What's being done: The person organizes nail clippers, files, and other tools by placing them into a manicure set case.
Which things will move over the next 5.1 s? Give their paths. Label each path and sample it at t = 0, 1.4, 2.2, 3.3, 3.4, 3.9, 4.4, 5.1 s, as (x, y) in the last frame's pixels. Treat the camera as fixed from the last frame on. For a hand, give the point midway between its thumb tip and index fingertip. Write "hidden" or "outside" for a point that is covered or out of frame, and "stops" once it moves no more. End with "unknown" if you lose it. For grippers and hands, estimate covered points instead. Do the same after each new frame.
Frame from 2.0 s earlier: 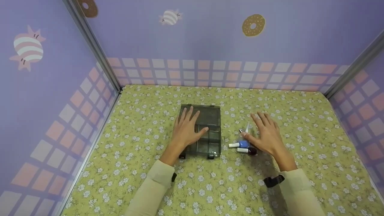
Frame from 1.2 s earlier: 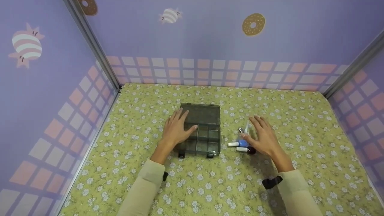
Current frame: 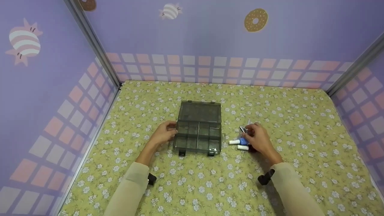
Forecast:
small silver nail clipper: (243, 130) (242, 130) (232, 127) (216, 126) (214, 126) (208, 126) (207, 128) (205, 131)
right hand: (241, 129) (241, 130) (230, 127) (215, 125) (214, 125) (207, 126) stops

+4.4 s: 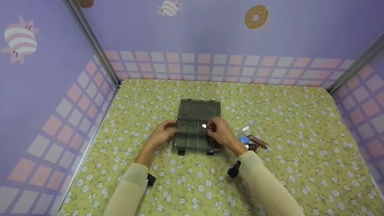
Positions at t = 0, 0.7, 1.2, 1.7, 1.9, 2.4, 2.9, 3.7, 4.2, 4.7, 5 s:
right hand: (205, 126) (205, 126) (209, 122) (229, 119) (233, 120) (245, 127) (254, 137) (255, 139) stops

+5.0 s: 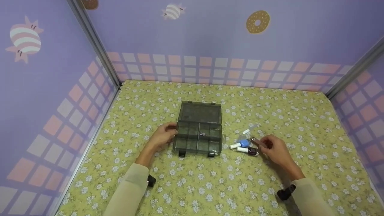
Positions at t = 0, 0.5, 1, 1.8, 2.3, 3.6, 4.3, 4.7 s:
large copper-brown nail clipper: (259, 143) (258, 142) (257, 138) (232, 128) (216, 126) (209, 130) stops
right hand: (258, 142) (257, 142) (256, 138) (230, 127) (214, 125) (212, 124) (236, 132) (240, 137)

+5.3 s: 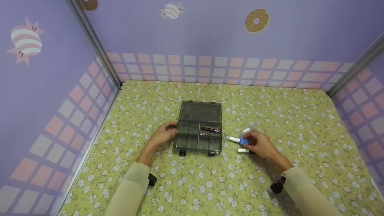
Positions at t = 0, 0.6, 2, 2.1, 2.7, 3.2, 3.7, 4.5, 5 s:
blue nail polish bottle: (240, 140) (240, 140) (217, 124) (214, 124) (195, 124) (189, 126) stops
right hand: (240, 140) (240, 140) (217, 124) (213, 124) (195, 124) (189, 126) (188, 128) (201, 130) (223, 134)

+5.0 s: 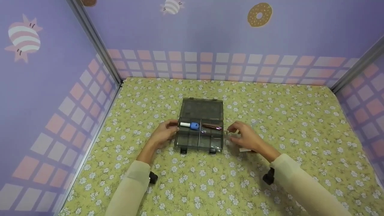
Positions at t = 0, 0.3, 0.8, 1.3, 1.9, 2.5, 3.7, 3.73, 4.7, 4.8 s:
dark red nail polish bottle: (248, 150) (248, 150) (248, 150) (249, 149) (249, 150) (246, 146) (225, 133) (224, 132) (207, 125) (205, 125)
right hand: (225, 132) (237, 136) (246, 142) (248, 147) (250, 147) (248, 146) (226, 133) (225, 133) (208, 125) (206, 124)

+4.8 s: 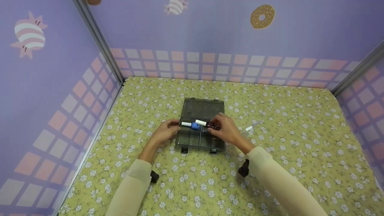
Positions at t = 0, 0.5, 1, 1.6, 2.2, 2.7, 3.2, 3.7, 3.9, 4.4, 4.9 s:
dark red nail polish bottle: (206, 124) (195, 123) (191, 125) (191, 128) stops
right hand: (207, 124) (196, 122) (192, 124) (192, 125) (210, 122) (233, 121) (246, 123) (248, 124) (248, 125) (249, 127) (247, 128)

